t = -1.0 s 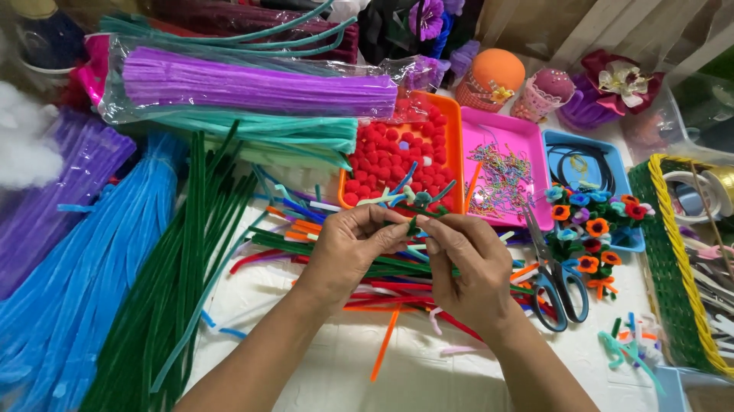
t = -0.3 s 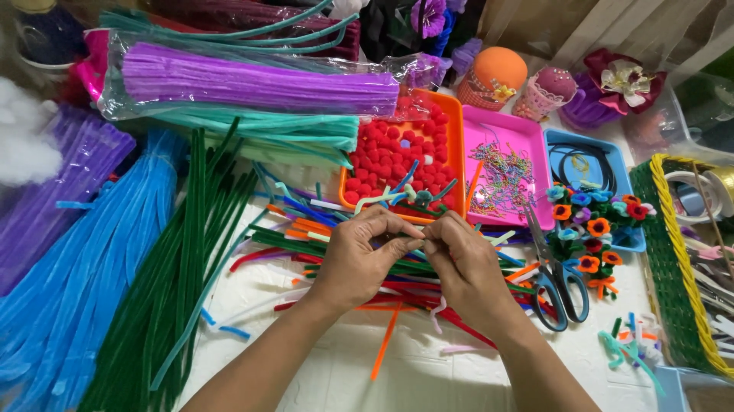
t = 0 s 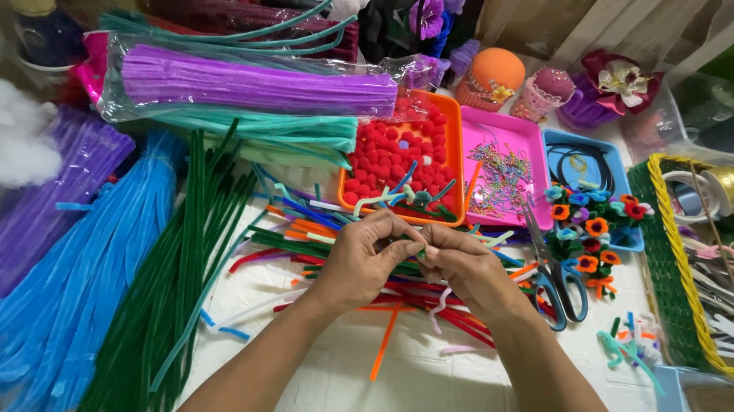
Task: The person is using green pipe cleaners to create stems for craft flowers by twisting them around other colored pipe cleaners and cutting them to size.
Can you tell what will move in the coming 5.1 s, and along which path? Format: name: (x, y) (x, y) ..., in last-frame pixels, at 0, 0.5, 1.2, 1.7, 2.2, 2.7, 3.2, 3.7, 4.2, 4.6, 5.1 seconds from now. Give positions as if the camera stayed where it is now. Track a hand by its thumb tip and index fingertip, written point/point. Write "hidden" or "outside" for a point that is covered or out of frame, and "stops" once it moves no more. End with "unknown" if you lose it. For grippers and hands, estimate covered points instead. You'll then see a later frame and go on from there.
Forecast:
short dark green pipe cleaner piece: (421, 252) (414, 232) (414, 236) (421, 237) (412, 218) (430, 247) (430, 269) (428, 272) (428, 252) (426, 259) (429, 246)
left hand: (420, 240)/(424, 237) (410, 226)/(411, 225) (416, 237)/(417, 227) (421, 240)/(424, 226) (415, 231)/(422, 223) (423, 256)/(430, 250) (420, 274)/(426, 279) (424, 277)/(426, 277) (421, 254)/(420, 259) (421, 263)/(420, 270) (427, 251)/(426, 253)
right hand: (426, 251)/(418, 253) (410, 244)/(418, 224) (424, 235)/(421, 241) (429, 240)/(421, 248) (442, 225)/(435, 220) (435, 253)/(434, 247) (433, 273)/(452, 281) (444, 270)/(437, 287) (439, 239)/(436, 271) (434, 254)/(424, 267) (435, 237)/(431, 250)

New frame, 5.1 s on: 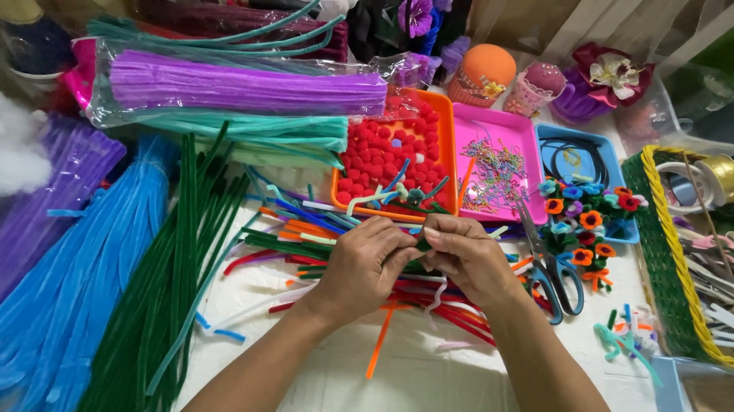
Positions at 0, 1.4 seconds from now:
short dark green pipe cleaner piece: (422, 243) (434, 292)
left hand: (418, 248)/(418, 250) (432, 297)/(426, 300)
right hand: (428, 234)/(425, 247) (438, 285)/(449, 302)

